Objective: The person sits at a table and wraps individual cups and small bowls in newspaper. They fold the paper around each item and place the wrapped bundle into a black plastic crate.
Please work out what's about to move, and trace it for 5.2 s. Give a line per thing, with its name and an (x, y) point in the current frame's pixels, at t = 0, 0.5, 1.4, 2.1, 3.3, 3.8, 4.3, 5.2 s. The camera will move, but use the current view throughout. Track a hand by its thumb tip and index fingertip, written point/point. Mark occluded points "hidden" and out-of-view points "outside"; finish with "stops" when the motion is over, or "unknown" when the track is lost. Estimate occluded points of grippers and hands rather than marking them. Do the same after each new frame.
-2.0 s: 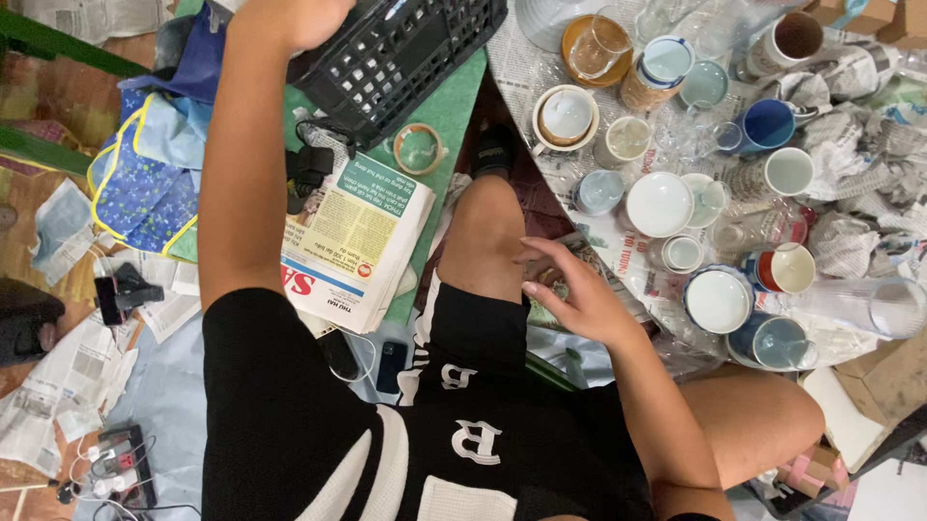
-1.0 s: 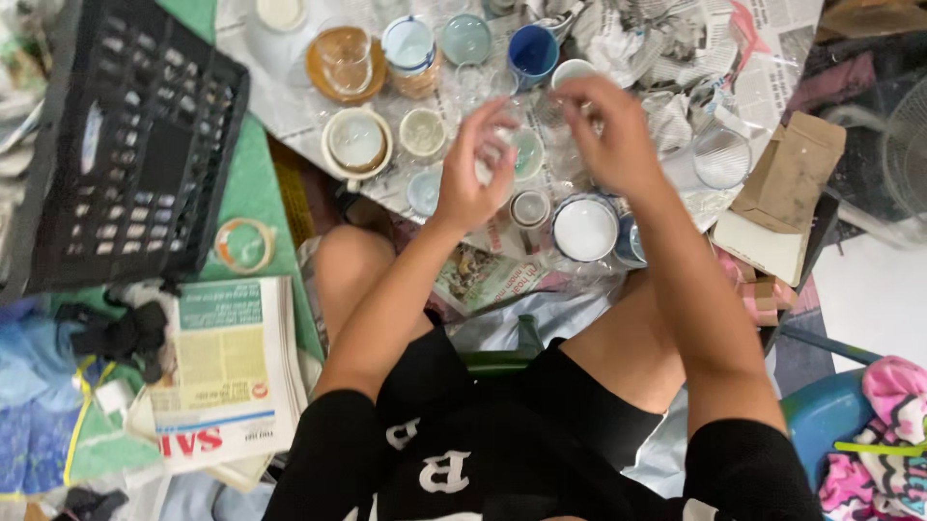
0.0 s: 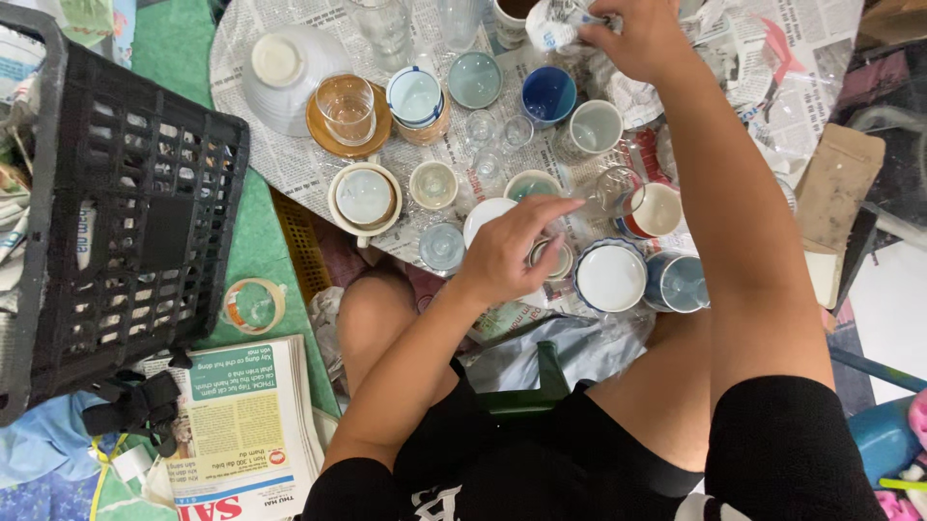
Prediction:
small pale blue-white cup: hidden hidden hidden (530, 230) (609, 72) (583, 66) (557, 60) hidden
newspaper sheet with blue drop logo: (562, 25) (522, 213) (541, 245) (567, 225) (455, 191) (442, 188) (451, 195) (589, 242)
left hand: (557, 240)/(573, 199) (480, 195)/(534, 180) (473, 204)/(528, 193) (482, 198)/(533, 194) (398, 173)/(436, 148) (384, 172)/(428, 145) (378, 182)/(443, 153) (521, 265)/(515, 247)
right hand: (590, 37)/(598, 19) (537, 253)/(571, 236) (634, 236)/(653, 216) (674, 199)/(678, 200) (636, 89)/(639, 74) unknown

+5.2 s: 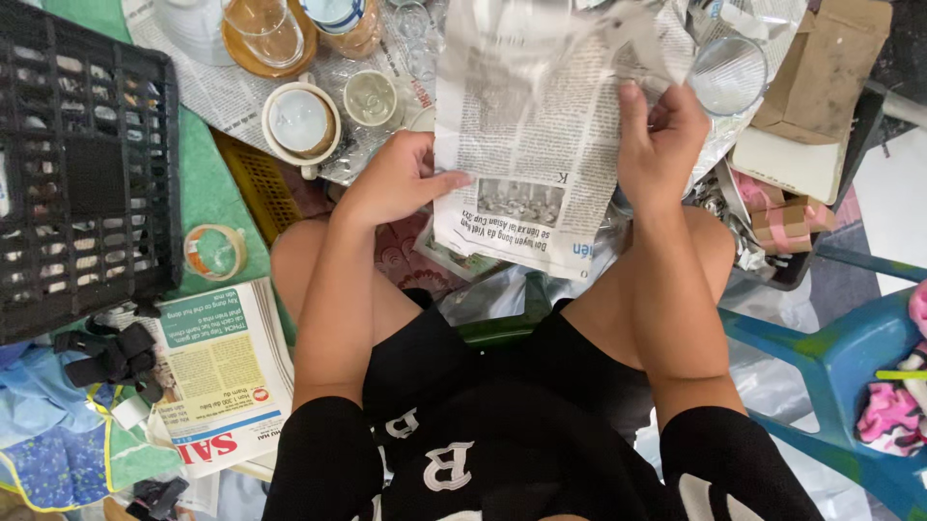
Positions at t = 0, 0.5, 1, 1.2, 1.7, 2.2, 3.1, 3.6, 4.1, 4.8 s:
newspaper sheet with blue drop logo: (533, 137) (500, 137) (522, 190) (512, 172) (495, 205) (513, 208) (513, 143) (510, 179) (508, 167) (506, 200)
left hand: (468, 173)/(464, 156) (428, 114)/(423, 115) (415, 166)/(444, 161) (407, 165)/(442, 163) (453, 182)/(449, 150) (498, 184)/(488, 166) (459, 132)/(449, 130) (447, 149)/(456, 137) (426, 152)/(451, 153) (483, 185)/(480, 174)
right hand: (627, 85)/(628, 92) (563, 129)/(561, 121) (587, 128)/(579, 119) (589, 125)/(587, 82) (544, 167)/(541, 156) (547, 147)/(551, 136) (550, 149)/(569, 94) (551, 148)/(558, 127) (545, 147)/(535, 127) (532, 166)/(532, 146)

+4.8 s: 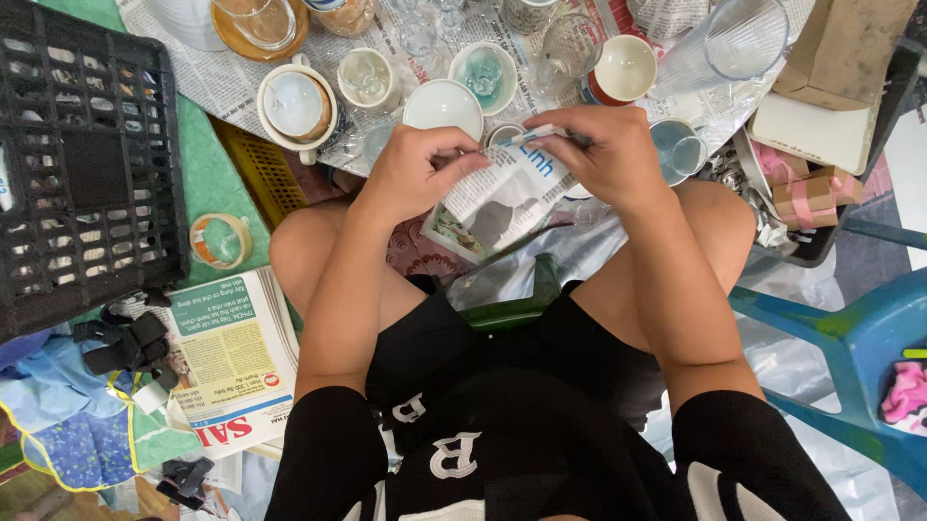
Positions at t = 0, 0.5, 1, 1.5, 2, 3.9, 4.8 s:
newspaper sheet with blue drop logo: (507, 181) (501, 117) (503, 146) (507, 155) (504, 146) hidden hidden
left hand: (483, 165)/(480, 154) (481, 133)/(482, 107) (453, 147)/(475, 145) (489, 153)/(494, 121) (459, 138)/(475, 145) (55, 121)/(17, 139) (527, 123)/(544, 63)
right hand: (535, 144)/(534, 122) (529, 129)/(530, 101) (557, 123)/(537, 89) (521, 144)/(535, 84) (547, 121)/(519, 110) (393, 283)/(362, 257) outside

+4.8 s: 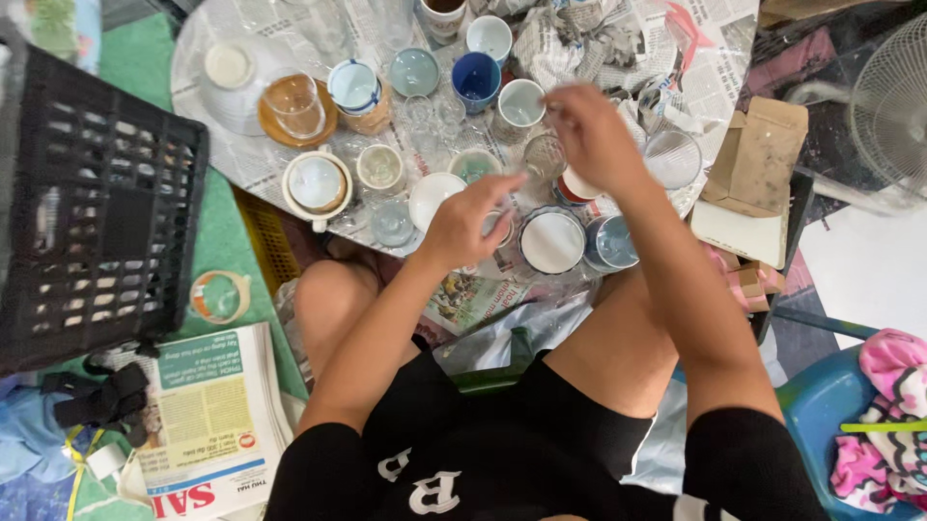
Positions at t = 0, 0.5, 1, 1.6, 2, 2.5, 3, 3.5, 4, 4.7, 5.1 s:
small tan bowl with white inside: hidden hidden hidden hidden hidden hidden hidden (482, 192) (472, 200) (537, 213) (555, 226)
newspaper sheet with blue headline: (614, 48) (575, 26) (519, 68) (481, 201) (497, 223) (507, 223) (494, 171) (486, 175) (467, 183) (402, 167) (438, 181)
left hand: (508, 214)/(521, 171) (507, 220)/(525, 184) (466, 197)/(467, 145) (439, 203)/(463, 175) (462, 200)/(495, 200) (456, 219)/(495, 208) (425, 200)/(472, 187) (409, 187)/(456, 175) (397, 185)/(439, 174) (324, 158)/(338, 148) (349, 165)/(373, 140)
right hand: (555, 122)/(544, 103) (581, 31)/(585, 17) (517, 137)/(535, 112) (491, 239)/(488, 198) (490, 273)/(505, 236) (540, 224)/(570, 222) (622, 231)/(597, 209) (502, 253)/(500, 244) (498, 243)/(488, 219) (547, 249)/(558, 234) (557, 260)/(567, 253)

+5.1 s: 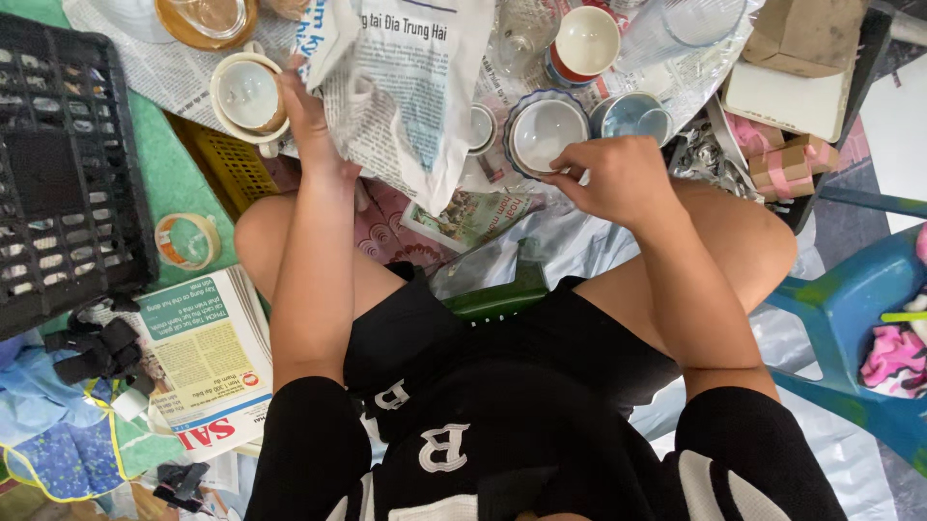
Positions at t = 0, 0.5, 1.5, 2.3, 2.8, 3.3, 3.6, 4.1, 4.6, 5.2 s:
newspaper sheet with blue headline: (398, 87) (375, 87) (428, 133) (461, 138) (440, 155) (430, 119) (466, 115) (452, 159) (449, 90) (438, 153)
left hand: (285, 76)/(316, 39) (331, 91)/(341, 49) (391, 111)/(389, 78) (389, 109)/(388, 89) (394, 126)/(378, 88) (360, 124)/(350, 94) (243, 124)/(312, 44) (415, 145)/(403, 141) (383, 102)/(378, 110) (382, 132)/(383, 143)
right hand: (550, 176)/(562, 167) (553, 176)/(564, 165) (494, 90)/(492, 78) (532, 81)/(524, 57) (504, 104)/(505, 66) (507, 80)/(509, 31) (516, 89)/(522, 77) (488, 111)/(493, 87) (461, 111)/(489, 37) (515, 138)/(486, 126)

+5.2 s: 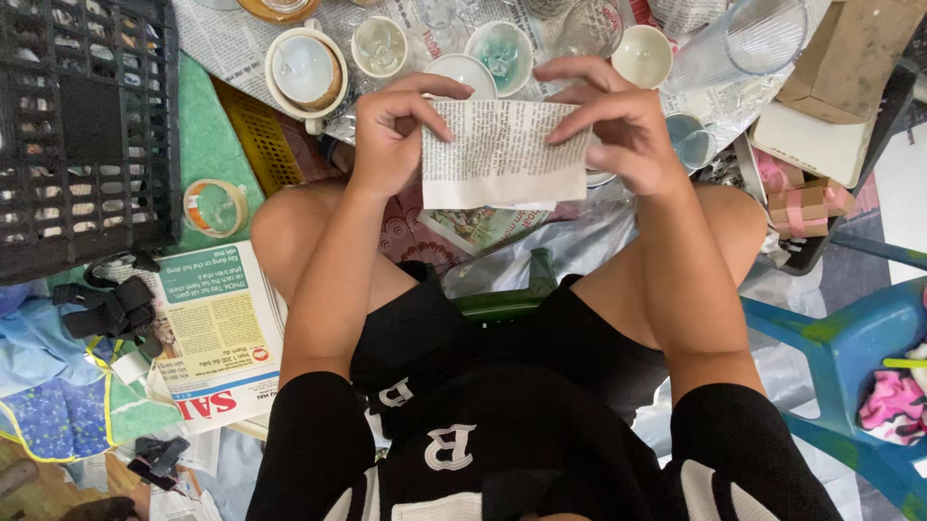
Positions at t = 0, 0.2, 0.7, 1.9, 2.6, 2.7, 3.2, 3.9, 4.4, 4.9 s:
newspaper sheet with blue headline: (504, 152) (511, 147) (502, 166) (389, 177) hidden hidden hidden hidden hidden hidden
left hand: (444, 126)/(448, 136) (435, 121)/(448, 132) (485, 150)/(487, 133) (337, 168)/(329, 152) unknown
right hand: (585, 146)/(561, 131) (551, 137)/(542, 101) (529, 132)/(529, 110) (470, 167)/(450, 140) (369, 274)/(322, 247) (373, 274)/(325, 244) (459, 217)/(434, 181) outside outside outside

